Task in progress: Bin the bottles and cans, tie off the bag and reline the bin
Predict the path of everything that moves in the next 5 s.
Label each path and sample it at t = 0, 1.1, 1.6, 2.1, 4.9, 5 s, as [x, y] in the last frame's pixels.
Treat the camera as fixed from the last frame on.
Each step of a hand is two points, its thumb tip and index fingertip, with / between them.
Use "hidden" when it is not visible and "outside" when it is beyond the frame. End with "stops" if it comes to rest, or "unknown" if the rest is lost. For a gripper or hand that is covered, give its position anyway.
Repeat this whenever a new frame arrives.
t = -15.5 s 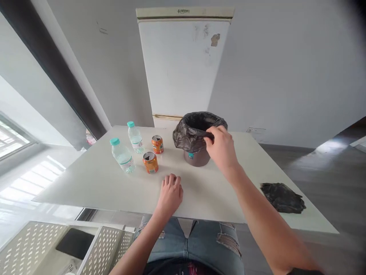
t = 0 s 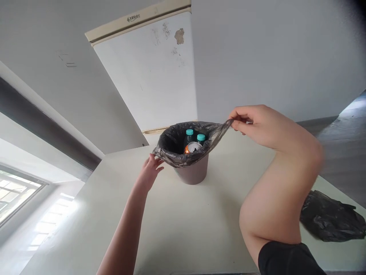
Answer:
black bin liner bag: [186, 145] [174, 149] [175, 154] [175, 156] hidden [172, 155]
left hand: [153, 152]/[160, 154] [95, 132]/[93, 136] [124, 130]/[137, 141] [145, 145]/[142, 142] unknown
right hand: [231, 124]/[230, 128] [211, 113]/[214, 119] [220, 102]/[219, 116] [192, 137]/[204, 142] unknown

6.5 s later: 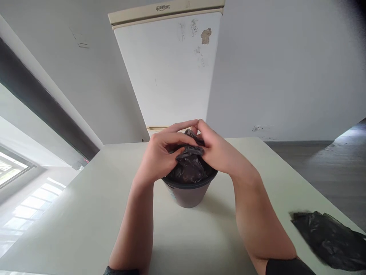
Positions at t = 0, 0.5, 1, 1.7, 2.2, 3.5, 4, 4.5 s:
black bin liner bag: [189, 162] [186, 157] [189, 155] [189, 160] [187, 160] [185, 164] [181, 160] [181, 160]
left hand: [191, 150]/[198, 147] [178, 135]/[179, 133] unknown
right hand: [191, 148]/[196, 140] [194, 136]/[201, 149] [193, 126]/[202, 130] [185, 141]/[186, 139] [185, 143]/[193, 135] [183, 147]/[195, 158] [187, 160]/[211, 165] [200, 186]/[226, 176]

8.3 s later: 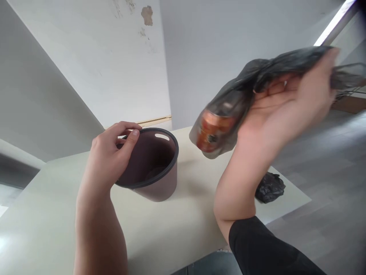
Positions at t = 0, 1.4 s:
black bin liner bag: [232, 111] [234, 172]
small mauve waste bin: [151, 165] [145, 175]
left hand: [138, 132]/[141, 133] [130, 135]/[139, 135]
right hand: [330, 55]/[286, 58] [282, 147]/[275, 152]

